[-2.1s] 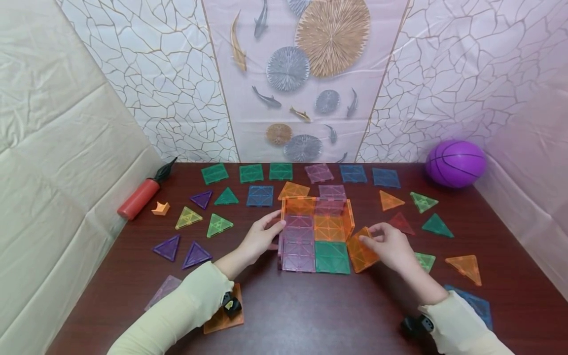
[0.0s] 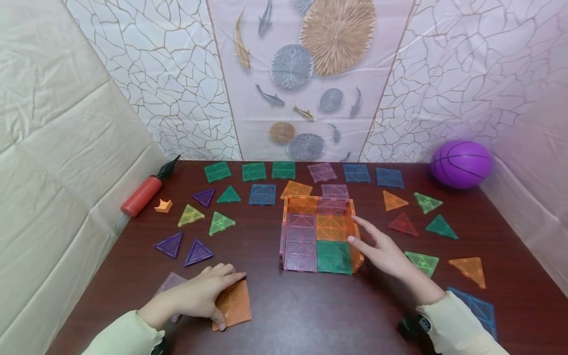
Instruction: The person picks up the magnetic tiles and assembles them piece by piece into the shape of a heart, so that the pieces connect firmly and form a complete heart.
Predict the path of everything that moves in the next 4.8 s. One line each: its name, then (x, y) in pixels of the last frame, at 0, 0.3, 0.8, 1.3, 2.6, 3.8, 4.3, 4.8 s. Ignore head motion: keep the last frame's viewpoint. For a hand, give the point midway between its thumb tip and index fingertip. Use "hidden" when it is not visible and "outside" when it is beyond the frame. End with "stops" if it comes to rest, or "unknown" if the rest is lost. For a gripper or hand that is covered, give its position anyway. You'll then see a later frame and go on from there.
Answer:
orange square tile: (233, 305) (251, 297) (295, 295) (328, 283) (342, 266) stops
pink square tile: (171, 289) (171, 289) (171, 289) (171, 289) (171, 289) (171, 289) (178, 298) (193, 297)
left hand: (245, 298) (262, 292) (306, 288) (337, 278) (344, 262) (207, 275) (199, 289) (211, 292)

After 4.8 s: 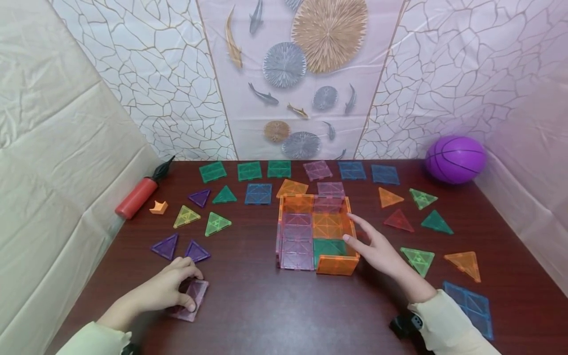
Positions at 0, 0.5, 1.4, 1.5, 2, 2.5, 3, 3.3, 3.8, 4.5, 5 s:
pink square tile: (188, 299) (212, 282) (264, 268) (267, 268) (273, 263) (279, 264) (292, 264) (298, 264) (299, 264) (292, 265) (291, 266)
left hand: (207, 293) (230, 273) (271, 266) (273, 265) (278, 260) (279, 260) (287, 259) (288, 258) (287, 217) (281, 217) (279, 196)

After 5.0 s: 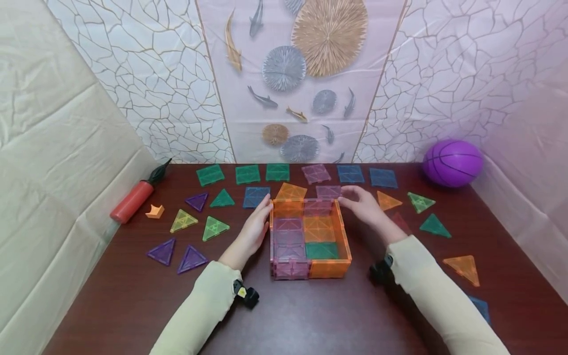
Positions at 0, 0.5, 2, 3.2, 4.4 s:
pink square tile: (329, 193) (329, 193) (290, 205) (290, 212) (290, 212)
right hand: (345, 193) (337, 193) (299, 207) (317, 204) (332, 211)

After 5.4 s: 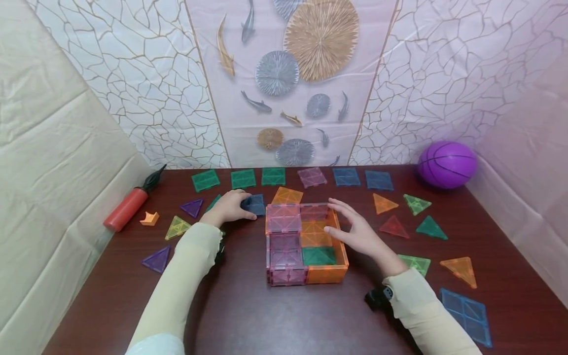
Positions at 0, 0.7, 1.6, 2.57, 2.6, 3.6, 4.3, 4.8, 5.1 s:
orange square tile: (342, 254) (342, 254) (342, 254) (342, 255) (341, 255) (347, 266) stops
orange square tile: (327, 275) (327, 275) (327, 275) (326, 275) (326, 275) (332, 288) stops
pink square tile: (287, 276) (287, 276) (287, 276) (287, 277) (286, 276) (290, 289) stops
blue square tile: (253, 205) (272, 222) (287, 248) (286, 248) (286, 247) (289, 260) stops
left hand: (261, 204) (279, 225) (295, 252) (273, 206) (273, 205) (279, 214) unknown
right hand: (330, 215) (331, 214) (331, 215) (337, 217) (337, 217) (377, 250) (472, 306) (469, 320) (464, 320)

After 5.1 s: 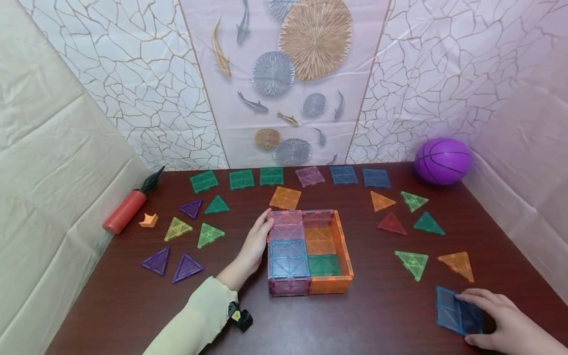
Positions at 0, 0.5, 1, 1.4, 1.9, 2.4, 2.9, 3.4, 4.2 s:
magnetic tile box: (308, 252) (308, 252) (308, 251) (304, 252) (299, 252) (294, 252) (288, 254) stops
orange square tile: (345, 264) (345, 264) (345, 264) (345, 264) (345, 264) (332, 263) (325, 266) stops
orange square tile: (330, 285) (330, 285) (330, 285) (330, 285) (330, 285) (315, 285) (308, 289) stops
pink square tile: (288, 287) (288, 287) (288, 287) (288, 287) (288, 287) (275, 288) (267, 291) stops
pink square tile: (286, 224) (286, 224) (286, 224) (286, 224) (286, 224) (272, 225) (267, 228) stops
blue square tile: (288, 258) (288, 258) (288, 258) (288, 258) (288, 258) (273, 259) (267, 262) stops
blue square tile: (460, 312) (400, 263) (342, 223) (326, 218) (323, 224) (306, 224) (300, 225) stops
right hand: (461, 314) (404, 267) (348, 226) (332, 222) (327, 226) (313, 226) (310, 199) (298, 196) (298, 200)

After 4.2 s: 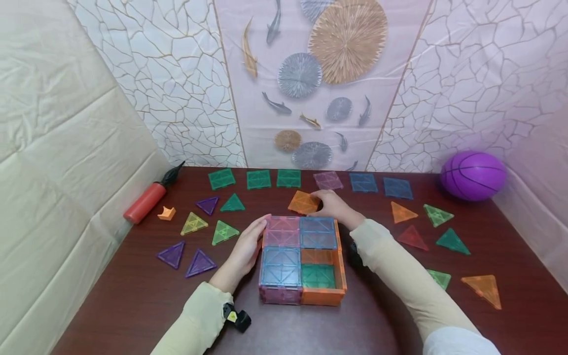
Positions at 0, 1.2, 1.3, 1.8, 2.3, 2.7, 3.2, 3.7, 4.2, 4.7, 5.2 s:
magnetic tile box: (302, 259) (302, 260) (302, 260) (303, 260) (304, 260) (311, 239) (315, 211) stops
orange square tile: (322, 298) (322, 298) (322, 298) (322, 298) (322, 299) (328, 272) (330, 239) stops
pink square tile: (280, 296) (280, 296) (280, 296) (280, 296) (282, 296) (291, 268) (297, 235) stops
pink square tile: (282, 232) (282, 232) (282, 232) (282, 232) (284, 232) (293, 211) (299, 187) stops
blue square tile: (280, 266) (280, 266) (280, 266) (280, 266) (282, 266) (292, 240) (298, 210) stops
blue square tile: (318, 233) (318, 233) (318, 233) (318, 233) (319, 233) (328, 214) (330, 189) stops
orange square tile: (304, 203) (332, 258) (330, 263) (324, 269) (324, 269) (330, 244) (332, 214) stops
light green triangle tile: (440, 279) (440, 279) (440, 279) (440, 279) (440, 279) (440, 279) (440, 279) (440, 279) (440, 279) (448, 289) (431, 286)
left hand: (274, 217) (275, 217) (275, 217) (274, 218) (272, 242) (283, 222) (290, 195) (282, 200) (238, 230) (231, 232) (232, 232)
right hand: (315, 205) (343, 262) (341, 267) (336, 272) (343, 264) (349, 241) (349, 211) (359, 217) (414, 263) (433, 282) (412, 276)

